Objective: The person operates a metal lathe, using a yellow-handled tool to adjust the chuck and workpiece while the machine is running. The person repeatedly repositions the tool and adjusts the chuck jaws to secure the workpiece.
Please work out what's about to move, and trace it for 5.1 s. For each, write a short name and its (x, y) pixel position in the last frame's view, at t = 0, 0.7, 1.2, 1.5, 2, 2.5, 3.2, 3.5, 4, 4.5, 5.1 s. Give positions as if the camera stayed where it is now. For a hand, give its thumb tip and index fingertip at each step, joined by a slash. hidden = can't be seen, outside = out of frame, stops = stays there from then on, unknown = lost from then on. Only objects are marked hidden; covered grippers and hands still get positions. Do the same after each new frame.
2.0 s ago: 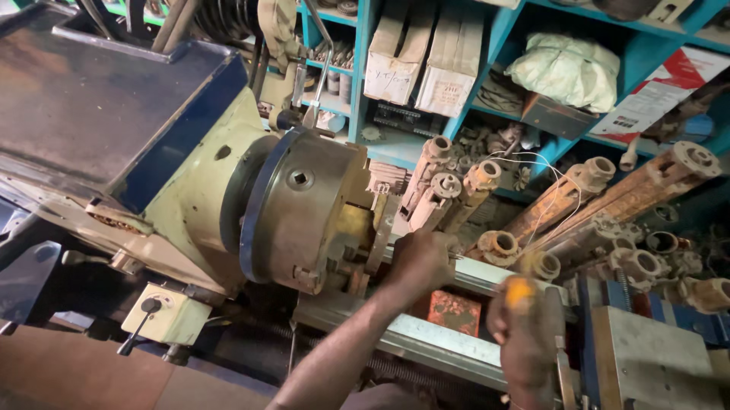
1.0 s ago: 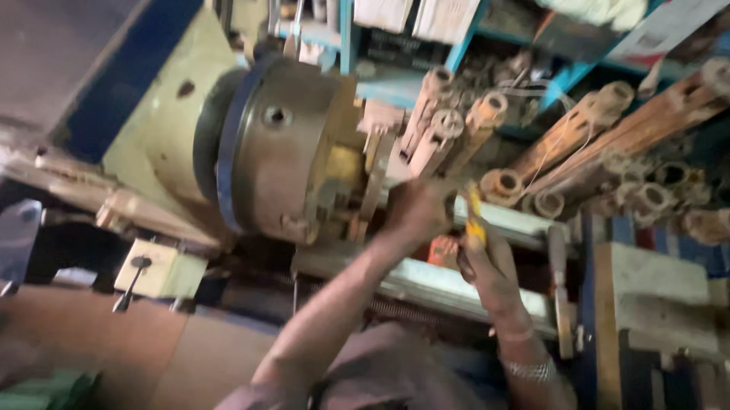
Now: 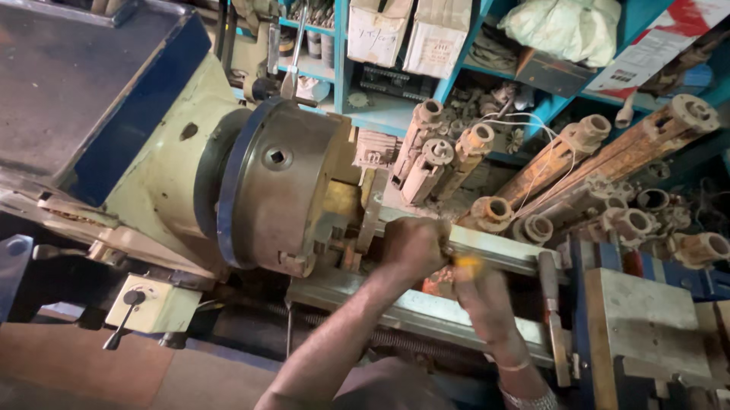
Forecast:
yellow flat metal tool: (467, 264) (461, 247) (526, 258) (491, 266) (539, 305) (460, 269) (447, 270) (441, 261) (491, 298) (442, 261) (534, 299)
thin metal punch: (445, 247) (447, 244) (443, 244) (441, 244) (437, 244) (406, 238) (405, 242) (400, 239) (401, 242) (400, 236) (410, 238)
left hand: (449, 240)/(445, 242) (451, 232)/(452, 219) (439, 232)/(457, 211) (440, 231)/(451, 217) (436, 236)/(437, 242) (439, 246)/(427, 249) (431, 242)/(417, 248) (431, 238)/(421, 247) (421, 232)/(419, 246) (431, 235)/(423, 240) (436, 228)/(438, 231)
right hand: (496, 273)/(476, 271) (490, 262)/(475, 265) (506, 263)/(486, 261) (472, 276)/(464, 271) (499, 312)/(486, 291) (455, 289)/(444, 291) (447, 289)/(439, 297) (442, 285)/(434, 288) (475, 308)/(457, 294) (445, 293)/(444, 294) (504, 293)/(483, 283)

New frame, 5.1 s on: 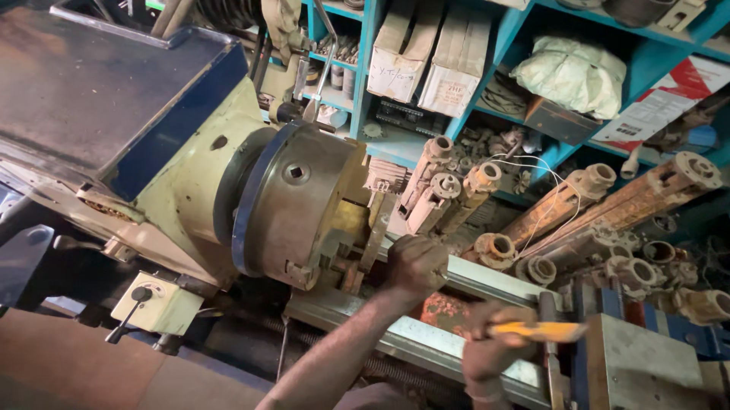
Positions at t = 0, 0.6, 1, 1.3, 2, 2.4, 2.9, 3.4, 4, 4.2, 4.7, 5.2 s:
yellow flat metal tool: (534, 330) (520, 317) (545, 337) (521, 324) (482, 306) (506, 334) (446, 291) (480, 307) (439, 291) (495, 376) (452, 293) (482, 293)
left hand: (442, 253)/(444, 256) (439, 253)/(436, 261) (438, 255)/(433, 262) (441, 257)/(433, 266) (439, 253)/(435, 263) (436, 252)/(432, 263) (441, 265)/(431, 269) (433, 268)/(429, 276) (435, 274)/(431, 270) (434, 272)/(426, 277) (448, 271)/(436, 269) (451, 269)/(451, 265)
right hand: (505, 322)/(485, 312) (503, 323)/(481, 313) (508, 331)/(493, 315) (500, 317)/(481, 315) (470, 308)/(464, 292) (476, 324)/(468, 316) (450, 317)/(447, 320) (464, 321)/(457, 309) (440, 322)/(436, 325) (463, 354)/(458, 340) (452, 317)/(445, 313) (477, 303)/(462, 307)

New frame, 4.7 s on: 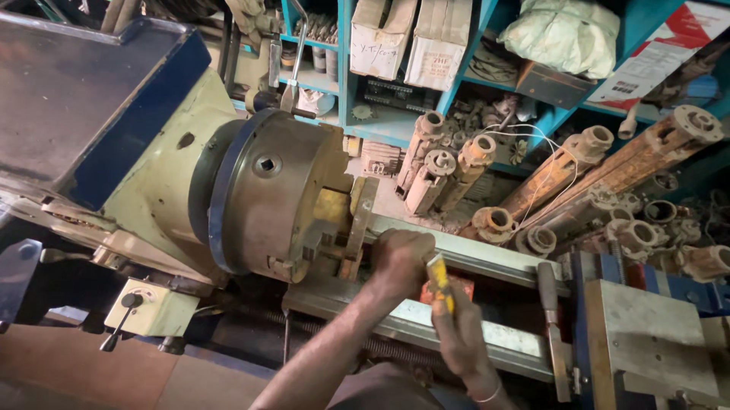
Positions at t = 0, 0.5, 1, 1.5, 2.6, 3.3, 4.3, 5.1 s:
yellow flat metal tool: (440, 282) (472, 280) (464, 299) (450, 318) (446, 307) (474, 323) (439, 274) (492, 281)
thin metal punch: (399, 247) (407, 254) (185, 221) (194, 211) hidden (416, 255) (398, 241) (406, 245)
round lathe chuck with blue rim: (275, 196) (275, 196) (285, 197) (294, 194) (276, 201) stops
left hand: (436, 261)/(423, 260) (439, 258)/(439, 254) (305, 163)/(264, 139) (290, 143)/(264, 130) (292, 240)/(290, 231) (436, 273)/(451, 261) (429, 259)/(435, 253) (425, 257)/(434, 252)
right hand: (440, 307)/(435, 303) (466, 291)/(453, 295) (459, 315)/(447, 325) (449, 334)/(440, 342) (437, 320)/(431, 327) (457, 336)/(450, 339) (439, 293)/(432, 289) (477, 290)/(462, 284)

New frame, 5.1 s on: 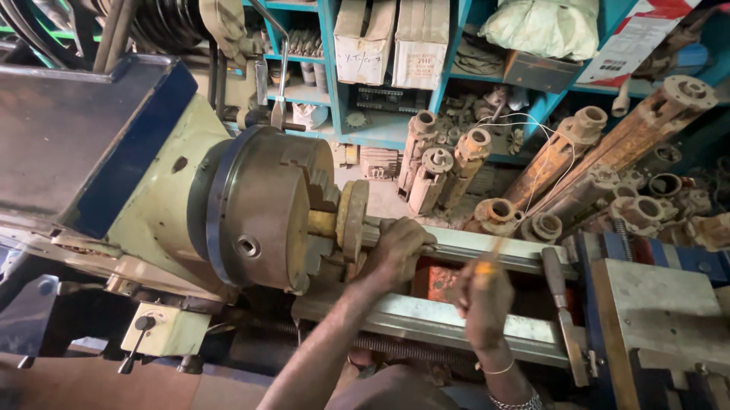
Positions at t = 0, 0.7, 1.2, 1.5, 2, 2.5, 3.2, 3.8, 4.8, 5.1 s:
yellow flat metal tool: (489, 261) (487, 265) (442, 256) (507, 276) (468, 252) (516, 273) (512, 275) (504, 258) (492, 258) (475, 257)
right hand: (475, 271)/(461, 268) (474, 269)/(461, 268) (468, 271)/(456, 269) (479, 272)/(466, 268) (460, 262)/(450, 264) (485, 274)/(472, 268) (472, 274)/(463, 262) (490, 267)/(472, 267) (491, 275)/(475, 266) (474, 269)/(459, 263)

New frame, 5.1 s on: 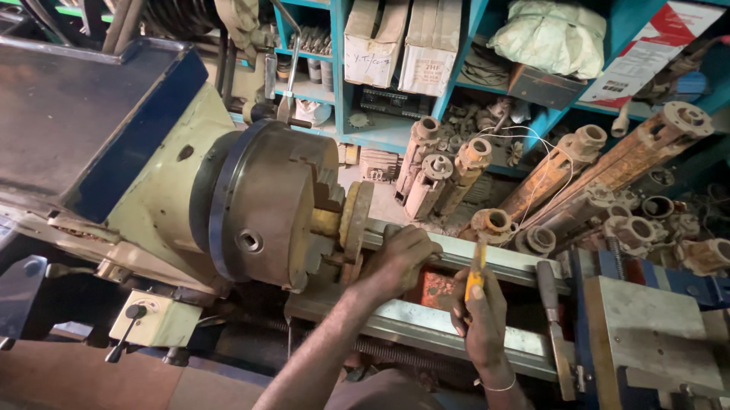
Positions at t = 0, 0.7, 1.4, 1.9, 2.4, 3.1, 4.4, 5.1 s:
yellow flat metal tool: (476, 270) (514, 279) (473, 278) (533, 321) (447, 264) (456, 266) (546, 288) (531, 280)
left hand: (429, 251)/(439, 252) (415, 246)/(427, 247) (421, 251)/(427, 250) (418, 253)/(426, 253) (417, 254)/(423, 252) (417, 252)/(428, 252) (414, 257)/(425, 254) (414, 258)/(426, 256)
right hand: (474, 282)/(458, 274) (487, 288)/(481, 271) (457, 287)/(449, 276) (479, 315)/(479, 298) (438, 284)/(439, 278) (452, 280)/(451, 273) (498, 294)/(495, 283) (492, 290)/(488, 275)

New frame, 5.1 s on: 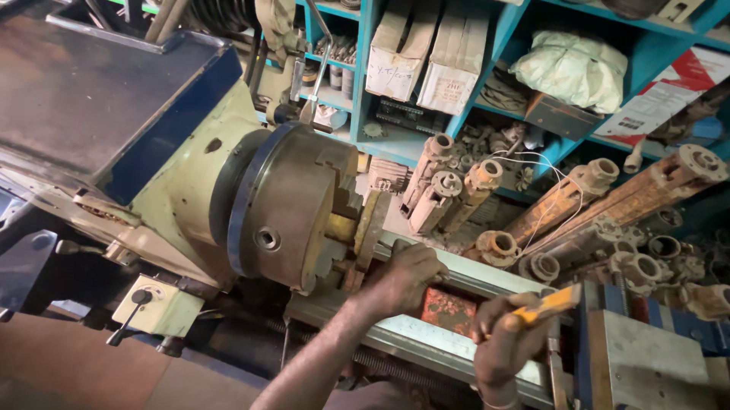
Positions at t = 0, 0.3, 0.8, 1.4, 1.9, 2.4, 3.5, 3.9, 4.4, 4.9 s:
yellow flat metal tool: (545, 307) (518, 297) (489, 269) (570, 216) (449, 239) (573, 222) (568, 240) (465, 246) (478, 243) (529, 258)
thin metal punch: (413, 262) (414, 258) (410, 245) (413, 234) (405, 233) (410, 235) (411, 236) (410, 237) (411, 242) (412, 245)
left hand: (428, 273)/(440, 272) (438, 269)/(447, 266) (440, 252)/(451, 246) (432, 236)/(445, 225) (423, 234)/(439, 223) (425, 236)/(440, 222) (423, 240)/(434, 232) (420, 243)/(428, 243) (424, 252)/(444, 236) (428, 255)/(442, 246)
right hand: (505, 313)/(501, 298) (497, 297)/(487, 288) (498, 274)/(487, 264) (521, 239)/(507, 238) (457, 253)/(468, 242) (514, 232)/(512, 229) (502, 234)/(506, 229) (452, 254)/(463, 242) (462, 251)/(470, 244) (478, 259)/(490, 251)

